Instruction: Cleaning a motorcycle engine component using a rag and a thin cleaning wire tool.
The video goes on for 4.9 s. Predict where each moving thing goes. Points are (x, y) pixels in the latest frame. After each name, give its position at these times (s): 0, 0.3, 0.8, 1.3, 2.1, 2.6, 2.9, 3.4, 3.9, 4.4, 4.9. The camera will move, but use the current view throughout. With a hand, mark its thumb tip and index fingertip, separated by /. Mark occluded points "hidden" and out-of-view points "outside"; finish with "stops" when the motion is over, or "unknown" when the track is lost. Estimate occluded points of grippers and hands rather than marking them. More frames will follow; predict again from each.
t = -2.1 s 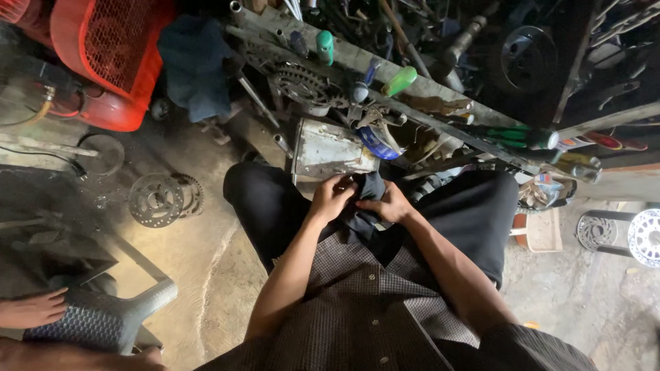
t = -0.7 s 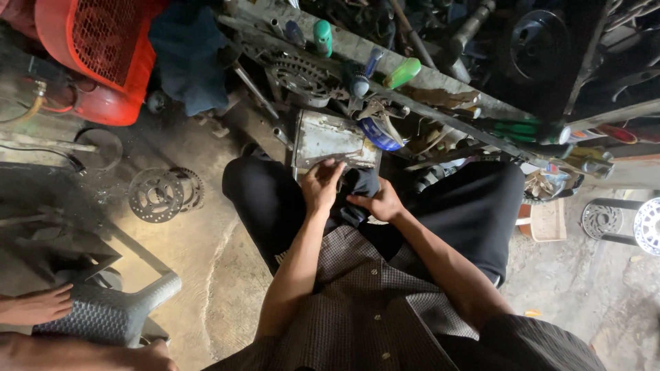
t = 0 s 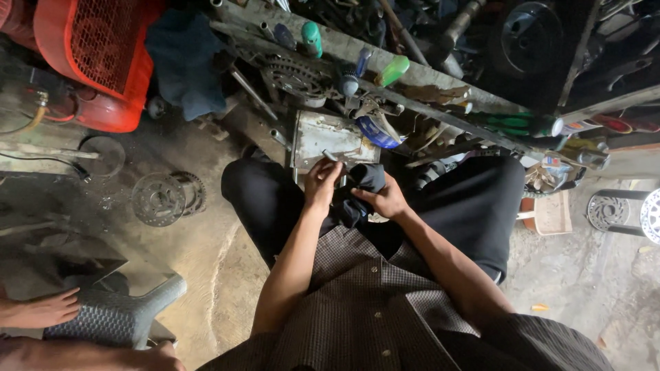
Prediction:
dark cleaning rag: (361, 188) (359, 189) (377, 170) (405, 166) (429, 182) (378, 185) (380, 196) (408, 173) (389, 170) (385, 183) (399, 186)
slim metal shaft: (334, 160) (332, 161) (346, 160) (365, 187) (381, 194) (377, 188) (375, 184) (370, 177) stops
left hand: (339, 165)/(337, 161) (343, 169)/(346, 169) (347, 172)/(351, 163) (363, 185)/(362, 181) (376, 197)/(377, 194) (360, 196)/(358, 197) (358, 197)/(356, 200) (361, 183)/(361, 181) (372, 192)/(372, 189) (367, 192)/(361, 197) (361, 184)/(357, 192)
right hand: (356, 192)/(359, 176) (354, 192)/(356, 173) (374, 169)/(376, 164) (403, 171)/(401, 160) (422, 191)/(443, 162) (377, 203)/(369, 177) (377, 212)/(373, 177) (413, 170)/(424, 147) (381, 171)/(395, 154) (389, 188)/(393, 176) (406, 177)/(400, 171)

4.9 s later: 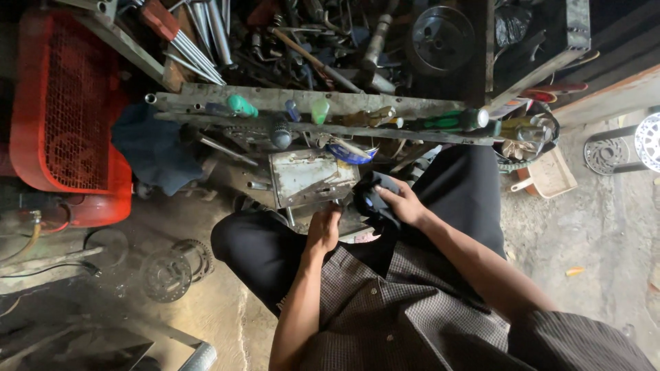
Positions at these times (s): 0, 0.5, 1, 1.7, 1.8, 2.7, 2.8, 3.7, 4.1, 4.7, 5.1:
dark cleaning rag: (375, 200) (370, 209) (368, 205) (371, 210) (365, 209) (355, 206) (355, 207) (360, 199) (359, 206) (355, 210) (354, 198)
left hand: (337, 211)/(338, 217) (343, 212)/(342, 225) (348, 206)/(348, 214) (352, 209)/(347, 211) (350, 209)/(346, 210) (349, 213)/(351, 228) (350, 216)/(349, 216) (343, 214)/(350, 223) (341, 213)/(349, 215) (342, 220)/(346, 221) (345, 211)/(340, 209)
right hand: (379, 189)/(372, 185) (372, 193)/(364, 193) (383, 181)/(364, 186) (365, 189)/(370, 192) (362, 187)/(364, 189) (358, 183)/(355, 190) (355, 187)/(359, 190) (361, 177)/(353, 182) (355, 187)/(347, 194) (351, 193)/(346, 196) (352, 190)/(351, 189)

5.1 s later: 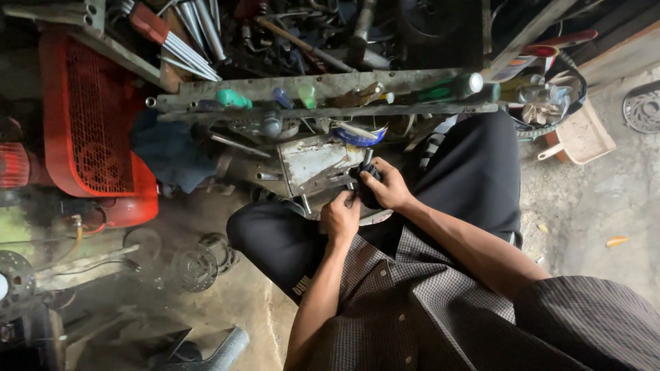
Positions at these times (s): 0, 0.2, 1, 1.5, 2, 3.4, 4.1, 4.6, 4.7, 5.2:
dark cleaning rag: (366, 182) (365, 183) (371, 186) (373, 185) (368, 177) (362, 181) (358, 182) (361, 203) (367, 199) (367, 185)
slim metal shaft: (362, 173) (361, 174) (367, 173) (363, 173) (359, 172) (341, 182) (333, 181) (339, 183) (342, 180) (317, 185)
left hand: (358, 196)/(353, 194) (360, 195)/(356, 198) (359, 195)/(358, 198) (357, 197)/(361, 202) (349, 200)/(350, 200) (345, 182)/(339, 181) (338, 179)/(333, 182) (330, 176)/(333, 173) (334, 172)/(336, 169) (318, 185)/(317, 180)
right hand: (364, 175)/(363, 174) (362, 176)/(361, 173) (370, 171)/(363, 168) (370, 169)/(361, 169) (365, 170)/(365, 169) (363, 194)/(363, 175) (357, 190)/(366, 180) (358, 207)/(352, 201) (360, 200)/(354, 194) (361, 170)/(368, 180)

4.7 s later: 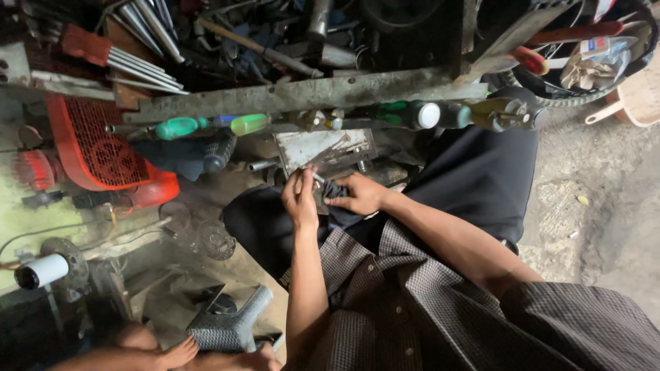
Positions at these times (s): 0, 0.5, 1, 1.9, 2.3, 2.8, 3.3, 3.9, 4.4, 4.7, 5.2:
dark cleaning rag: (338, 200) (342, 181) (341, 177) (356, 173) (367, 162) (388, 151) (347, 196) (346, 191) (342, 195) (347, 192) (352, 191)
slim metal shaft: (317, 177) (294, 181) hidden hidden hidden (336, 196) (328, 187) (329, 184) (329, 182) (329, 180) (313, 183)
left hand: (306, 171)/(310, 165) (293, 183)/(294, 176) (338, 195)/(338, 189) (356, 194)/(357, 194) (358, 195)/(351, 194) (328, 204)/(324, 197) (332, 191)/(330, 181) (332, 179)/(327, 178) (332, 178)/(329, 181) (336, 183)/(338, 183) (308, 174)/(312, 181)
right hand: (328, 204)/(326, 194) (333, 168)/(345, 175) (362, 146)/(328, 154) (356, 170)/(355, 162) (366, 150)/(367, 148) (392, 144)/(398, 134) (346, 211)/(333, 179) (342, 202)/(340, 185) (336, 202)/(333, 187) (342, 202)/(343, 184) (346, 200)/(349, 185)

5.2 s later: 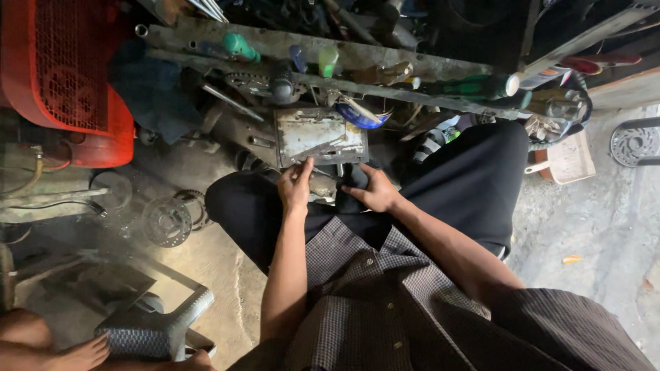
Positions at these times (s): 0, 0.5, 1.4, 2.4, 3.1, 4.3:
dark cleaning rag: (354, 184) (352, 178) (344, 161) (345, 160) (350, 172) (371, 166)
slim metal shaft: (312, 170) (315, 157) (317, 145) (315, 143) (328, 154) (344, 165)
left hand: (310, 159)/(311, 169) (324, 160)/(334, 156) (325, 151)/(337, 148) (325, 150)/(337, 145) (325, 169)/(345, 163) (350, 173)/(344, 164)
right hand: (346, 192)/(351, 178) (345, 178)/(344, 159) (425, 248)/(417, 234) (399, 240)/(396, 237) (343, 201)/(355, 151) (363, 179)/(363, 163)

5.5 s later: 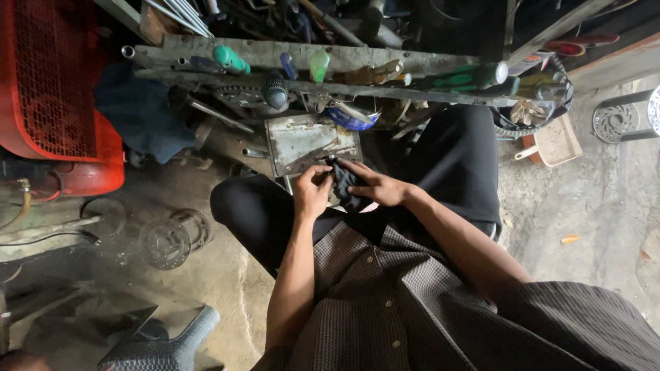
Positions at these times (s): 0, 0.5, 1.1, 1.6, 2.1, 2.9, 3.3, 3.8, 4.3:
dark cleaning rag: (350, 185) (351, 187) (344, 182) (344, 183) (349, 185) (356, 161) (363, 153) (363, 155) (351, 156)
slim metal shaft: (330, 164) hidden hidden (321, 164) (289, 168) hidden hidden hidden hidden
left hand: (333, 176)/(331, 170) (342, 184)/(342, 172) (331, 173)/(325, 170) (321, 168)/(319, 167) (290, 167)/(297, 165) (350, 186)/(346, 185) (365, 186)/(352, 177) (356, 183)/(355, 188) (344, 184)/(349, 181)
right hand: (349, 193)/(338, 158) (348, 198)/(344, 179) (342, 192)/(347, 173) (343, 197)/(340, 184) (352, 201)/(349, 184) (375, 146)/(353, 148) (358, 148)/(363, 140) (361, 149)/(359, 138) (355, 167)/(349, 143)

